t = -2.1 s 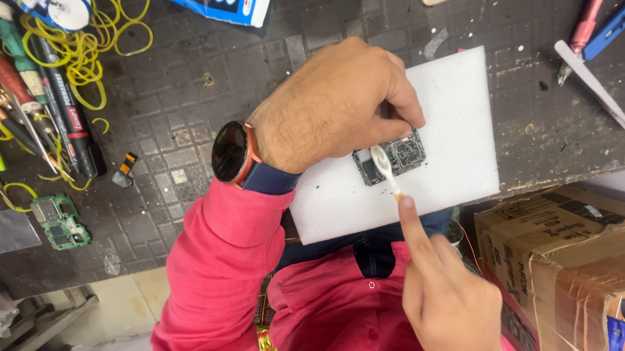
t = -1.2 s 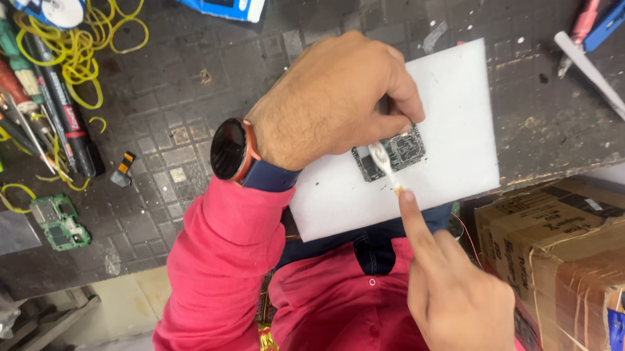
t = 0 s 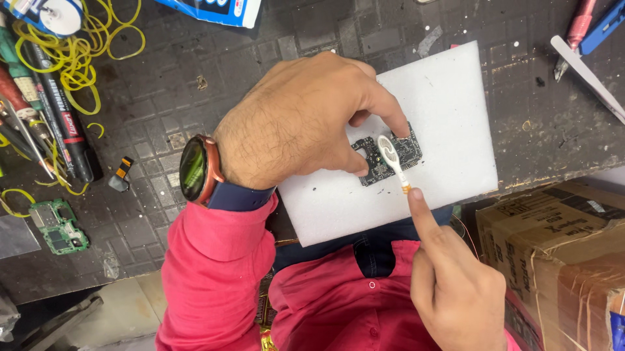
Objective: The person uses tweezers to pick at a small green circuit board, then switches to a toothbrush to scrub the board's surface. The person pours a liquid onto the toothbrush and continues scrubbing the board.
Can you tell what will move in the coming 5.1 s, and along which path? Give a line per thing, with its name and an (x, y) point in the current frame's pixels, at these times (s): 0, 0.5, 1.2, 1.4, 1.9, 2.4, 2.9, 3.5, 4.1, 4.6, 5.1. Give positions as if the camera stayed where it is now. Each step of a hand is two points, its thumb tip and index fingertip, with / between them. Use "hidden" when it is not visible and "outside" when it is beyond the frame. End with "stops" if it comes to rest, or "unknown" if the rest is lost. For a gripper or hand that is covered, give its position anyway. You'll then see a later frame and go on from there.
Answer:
white toothbrush with orange band: (405, 185) (396, 175) (394, 183) (404, 178) (411, 191) (426, 208) (429, 197) (412, 203) (430, 203) (431, 204) (472, 216)
right hand: (430, 246)/(420, 196) (419, 245)/(409, 188) (419, 249)/(409, 192) (427, 244)/(416, 191) (433, 248)/(418, 190) (448, 267)/(439, 219) (441, 260)/(439, 210) (427, 256)/(420, 213) (440, 255)/(436, 217) (440, 254)/(437, 217) (466, 254)/(483, 215)

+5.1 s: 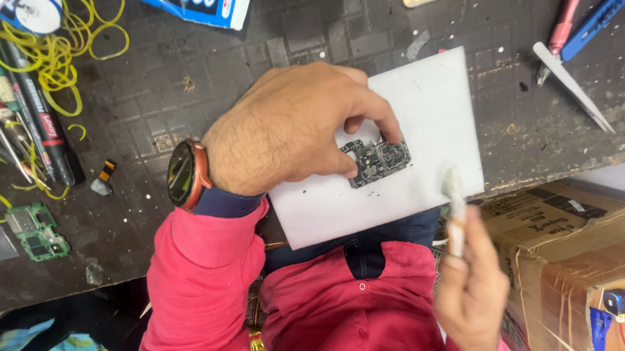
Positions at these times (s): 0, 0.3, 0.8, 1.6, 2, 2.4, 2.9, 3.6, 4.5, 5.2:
white toothbrush with orange band: (456, 218) (471, 247) (426, 197) (413, 214) (415, 203) (417, 214) (421, 210) (418, 197) (409, 187) (394, 189)
left hand: (343, 173)/(389, 137) (345, 168)/(390, 131) (341, 168)/(391, 144) (341, 165)/(392, 142) (346, 172)/(396, 146) (346, 171)/(399, 146) stops
right hand: (451, 255)/(466, 216) (445, 251)/(449, 241) (436, 235)/(438, 187) (420, 243)/(403, 195) (421, 242)/(405, 196) (420, 242)/(404, 195) (422, 239)/(409, 192) (425, 240)/(407, 192) (411, 236)/(407, 189) (401, 236)/(397, 190)

